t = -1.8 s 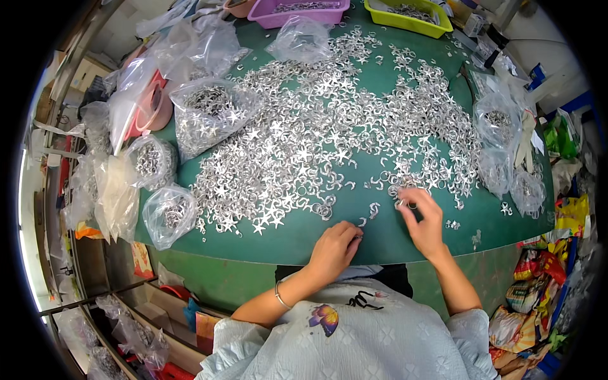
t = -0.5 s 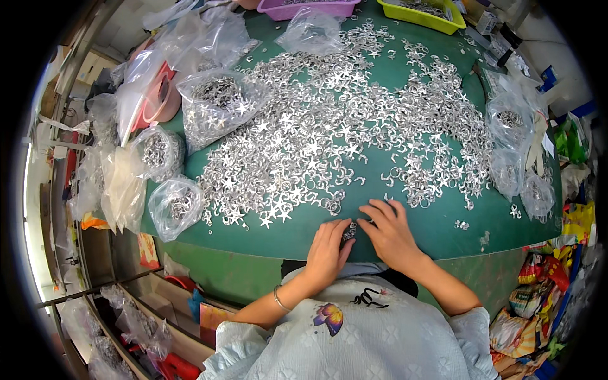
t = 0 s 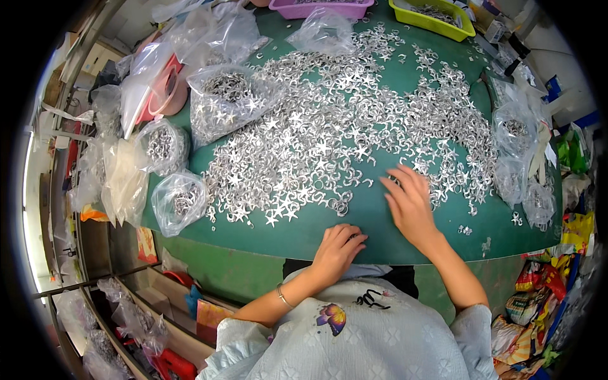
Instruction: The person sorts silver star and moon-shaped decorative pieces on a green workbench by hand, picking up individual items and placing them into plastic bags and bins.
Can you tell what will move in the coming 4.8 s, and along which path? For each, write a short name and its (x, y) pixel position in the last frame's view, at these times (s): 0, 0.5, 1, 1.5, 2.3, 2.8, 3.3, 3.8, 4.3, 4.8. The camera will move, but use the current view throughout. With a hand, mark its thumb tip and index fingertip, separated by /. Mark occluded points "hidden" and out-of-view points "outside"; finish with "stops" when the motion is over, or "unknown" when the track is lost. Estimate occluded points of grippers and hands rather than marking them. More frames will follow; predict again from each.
left hand: (360, 248)/(365, 235) (313, 199)/(311, 190) (306, 201)/(301, 187) (311, 199)/(314, 190) (336, 190)/(338, 174) (351, 208)/(356, 190) (358, 242)/(370, 233) (406, 186)/(420, 174) (385, 180)/(395, 165) (394, 168)/(399, 156)
right hand: (389, 196)/(384, 184) (384, 177)/(382, 170) (370, 215)/(368, 211) (370, 174)/(361, 166) (381, 176)/(382, 164) (377, 227)/(369, 214) (445, 175)/(447, 168) (456, 180)/(457, 175) (441, 180)/(446, 176) (455, 185)/(459, 184)

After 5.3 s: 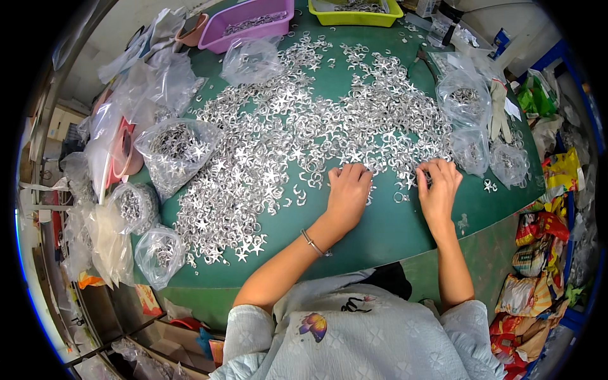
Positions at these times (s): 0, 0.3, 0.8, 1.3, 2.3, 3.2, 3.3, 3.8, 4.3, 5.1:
left hand: (368, 184)/(371, 176) (359, 193)/(360, 189) (347, 237)/(353, 226) (344, 244)/(349, 231) (338, 252)/(343, 244) (331, 250)/(333, 242) (330, 251)/(333, 242) (343, 234)/(346, 216) (334, 245)/(335, 236) (324, 251)/(326, 238)
right hand: (416, 172)/(421, 168) (402, 177)/(405, 172) (372, 230)/(371, 224) (359, 240)/(358, 231) (411, 167)/(415, 158) (376, 213)/(377, 187) (380, 206)/(378, 182) (372, 212)/(368, 200) (376, 197)/(392, 169) (377, 211)/(373, 188)

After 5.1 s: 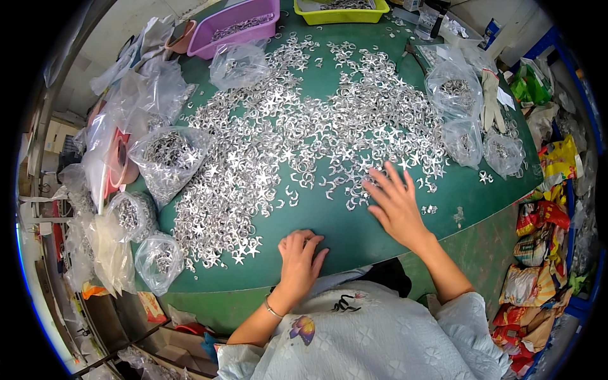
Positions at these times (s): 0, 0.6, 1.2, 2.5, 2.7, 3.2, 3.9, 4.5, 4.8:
bunch of small silver pieces: hidden (315, 242) hidden (316, 280) (312, 281) (300, 289) (271, 286) (277, 281) (282, 271)
left hand: (320, 251)/(321, 237) (318, 253)/(316, 235) (320, 259)/(321, 246) (314, 265)/(320, 272) (311, 267)/(317, 276) (299, 272)/(305, 288) (267, 270)/(276, 265) (273, 268)/(285, 255) (272, 257)/(288, 246)
right hand: (370, 208)/(365, 185) (362, 241)/(362, 217) (360, 222)/(357, 196) (280, 275)/(258, 263) (233, 264)/(212, 255) (271, 195)/(263, 185) (245, 233)/(227, 214) (325, 153)/(321, 146) (290, 190)/(281, 174)

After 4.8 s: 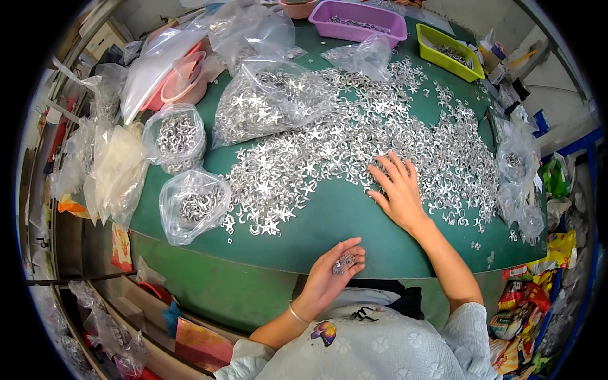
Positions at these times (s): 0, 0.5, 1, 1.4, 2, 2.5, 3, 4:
bunch of small silver pieces: (343, 263) (343, 254) (344, 250) (347, 248) (341, 244) (337, 242) (335, 249) (339, 246)
left hand: (339, 245)/(358, 240) (338, 240)/(354, 230) (343, 234)/(357, 227) (345, 234)/(359, 226) (333, 227)/(349, 218) (332, 227)/(344, 219) (332, 235)/(343, 228) (339, 230)/(349, 224)
right hand: (374, 188)/(376, 169) (423, 173)/(425, 157) (384, 180)/(386, 170) (397, 184)/(400, 179) (358, 224)/(358, 220) (351, 219)/(352, 213) (352, 178)/(352, 173) (360, 164)/(365, 144)

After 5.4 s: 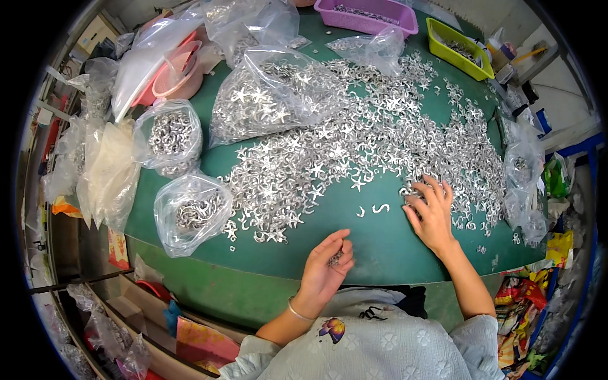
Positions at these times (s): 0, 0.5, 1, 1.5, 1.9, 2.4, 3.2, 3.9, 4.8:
right hand: (408, 207)/(406, 196) (357, 218)/(353, 189) (361, 233)/(354, 218) (361, 212)/(366, 185) (345, 226)/(332, 204) (424, 198)/(419, 181) (371, 162)/(374, 135) (385, 226)/(379, 202) (402, 204)/(405, 194)

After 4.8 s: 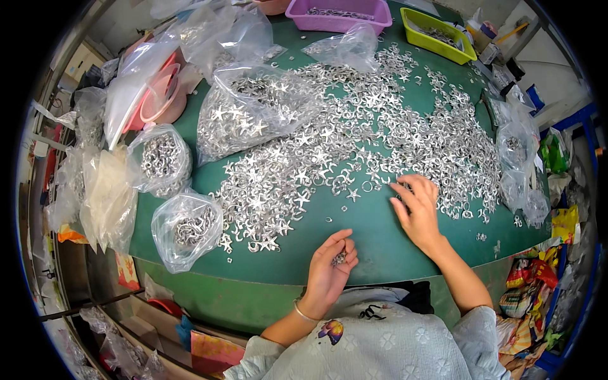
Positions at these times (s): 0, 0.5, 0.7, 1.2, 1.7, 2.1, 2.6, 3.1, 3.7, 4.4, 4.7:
bunch of small silver pieces: (339, 256) (352, 249) (351, 257) (344, 245) (352, 245) (360, 249) (364, 260) (367, 259) (380, 253) (378, 262) (375, 264)
left hand: (341, 242)/(350, 230) (347, 235)/(360, 226) (355, 233)/(366, 230) (346, 221)/(359, 218) (354, 224)/(367, 220) (357, 232)/(372, 224) (370, 245)/(383, 237) (373, 244)/(382, 236) (379, 236)/(390, 234) (384, 243)/(393, 239) (384, 245)/(394, 238)
right hand: (393, 201)/(395, 190) (372, 228)/(374, 222) (378, 173)/(381, 160) (368, 218)/(361, 191) (385, 180)/(388, 174) (392, 199)/(392, 194) (403, 219)/(402, 213) (414, 222)/(417, 216) (403, 243)/(406, 238) (410, 207)/(417, 204) (424, 210)/(432, 206)

